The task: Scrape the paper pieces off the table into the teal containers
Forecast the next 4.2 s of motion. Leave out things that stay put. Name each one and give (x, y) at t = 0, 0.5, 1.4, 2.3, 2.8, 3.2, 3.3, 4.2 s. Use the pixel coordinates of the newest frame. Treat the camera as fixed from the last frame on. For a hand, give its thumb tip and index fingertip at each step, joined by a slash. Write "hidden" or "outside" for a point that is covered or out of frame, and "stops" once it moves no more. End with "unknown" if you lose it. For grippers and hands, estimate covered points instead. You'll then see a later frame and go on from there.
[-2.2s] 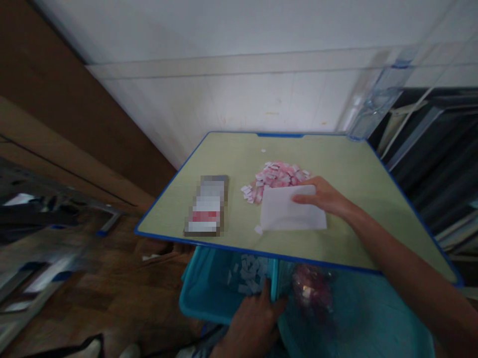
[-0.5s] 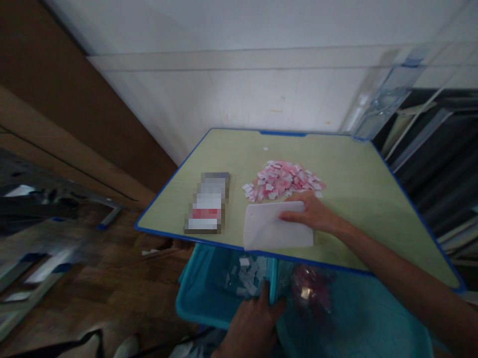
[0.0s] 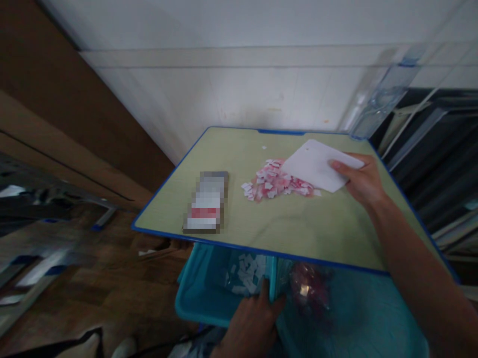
white plastic scraper: (321, 165) (309, 179) (314, 189) (314, 187) (306, 204) (311, 212) (311, 213) (327, 221)
pink paper piece: hidden hidden hidden (290, 220) (293, 235) (299, 245) (300, 244) (325, 251)
left hand: (269, 324)/(284, 302) (270, 324)/(285, 302) (271, 319)/(283, 300) (272, 319)/(284, 299) (272, 320)/(284, 299) (274, 317)/(283, 300) stops
right hand: (329, 165)/(327, 161) (318, 177)/(313, 176) (317, 183)/(315, 183) (322, 183)/(320, 183) (313, 197)/(305, 194) (318, 205)/(308, 203) (316, 205)/(308, 204) (335, 214)/(329, 212)

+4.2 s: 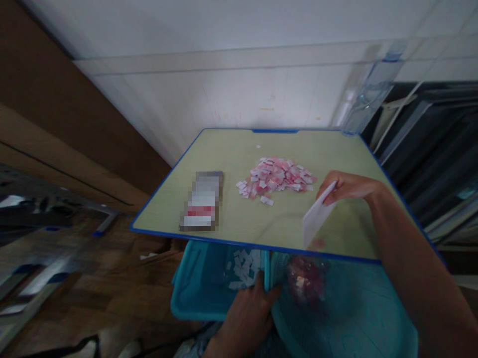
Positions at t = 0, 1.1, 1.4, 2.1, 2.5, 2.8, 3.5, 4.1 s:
white plastic scraper: (318, 214) (350, 226) (357, 233) (318, 174) (326, 178) (318, 180) (307, 192) (306, 187)
right hand: (325, 207)/(320, 206) (360, 221)/(356, 222) (364, 230)/(362, 228) (321, 165)/(326, 164) (327, 169)/(331, 170) (321, 174)/(323, 174) (306, 185)/(309, 185) (308, 178)/(310, 179)

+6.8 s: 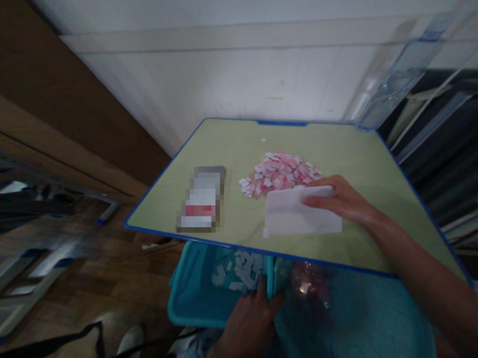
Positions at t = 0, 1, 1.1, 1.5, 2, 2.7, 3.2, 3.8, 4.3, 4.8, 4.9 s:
white plastic scraper: (302, 211) (314, 204) (310, 202) (310, 209) (298, 217) (300, 218) (301, 231) (323, 230) (345, 229) (357, 232) (357, 234)
white paper piece: (267, 233) (267, 233) (267, 233) (267, 233) (268, 236) (257, 234) stops
right hand: (304, 202)/(306, 205) (313, 200)/(309, 199) (313, 200)/(308, 199) (316, 212)/(305, 210) (304, 216)/(295, 215) (308, 219)/(293, 218) (319, 228)/(303, 229) (337, 223)/(325, 227) (360, 220)/(348, 225) (354, 212)/(353, 223) (352, 209)/(348, 219)

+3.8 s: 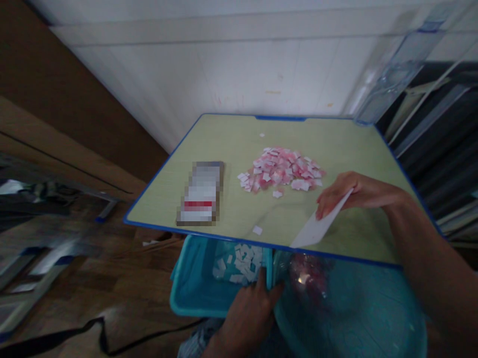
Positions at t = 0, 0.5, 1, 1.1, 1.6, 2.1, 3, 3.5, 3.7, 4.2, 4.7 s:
white plastic scraper: (320, 222) (342, 221) (353, 223) (353, 225) (309, 185) (286, 187) (316, 189) (302, 184) (294, 188) (298, 204) (328, 213)
right hand: (335, 215)/(323, 219) (357, 212)/(345, 217) (351, 203)/(350, 215) (349, 201)/(345, 211) (315, 186)/(310, 182) (294, 190)/(288, 185) (321, 185)/(317, 185) (308, 183)/(305, 183) (301, 189)/(296, 185) (309, 204)/(296, 203) (338, 207)/(326, 211)

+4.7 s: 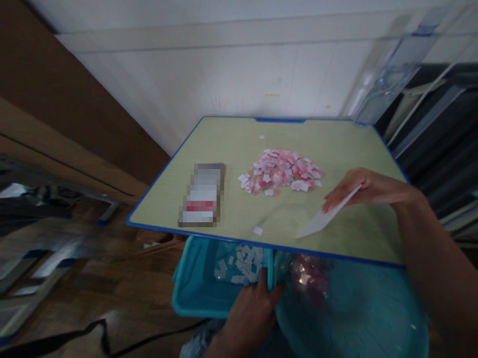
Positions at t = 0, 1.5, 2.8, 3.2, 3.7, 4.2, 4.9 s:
white plastic scraper: (327, 213) (308, 181) (312, 183) (313, 187) (304, 196) (326, 212) (334, 195)
pink paper piece: hidden hidden (281, 199) (285, 213) (288, 215) (308, 234) (326, 243)
right hand: (337, 207)/(325, 211) (316, 182)/(313, 181) (318, 182)/(312, 180) (320, 187)/(313, 184) (313, 194)/(305, 192) (335, 207)/(323, 209) (341, 190)/(342, 193)

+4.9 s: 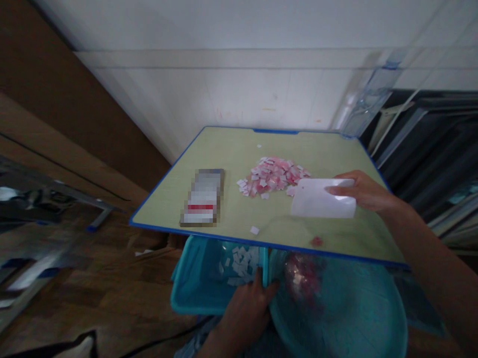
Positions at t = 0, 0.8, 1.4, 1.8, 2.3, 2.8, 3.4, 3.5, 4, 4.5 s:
white plastic scraper: (323, 198) (337, 229) (351, 238) (328, 211) (302, 181) (296, 188) (300, 188) (297, 190) (295, 196) (289, 191)
right hand: (329, 193)/(330, 196) (345, 226)/(348, 228) (360, 237)/(354, 235) unknown

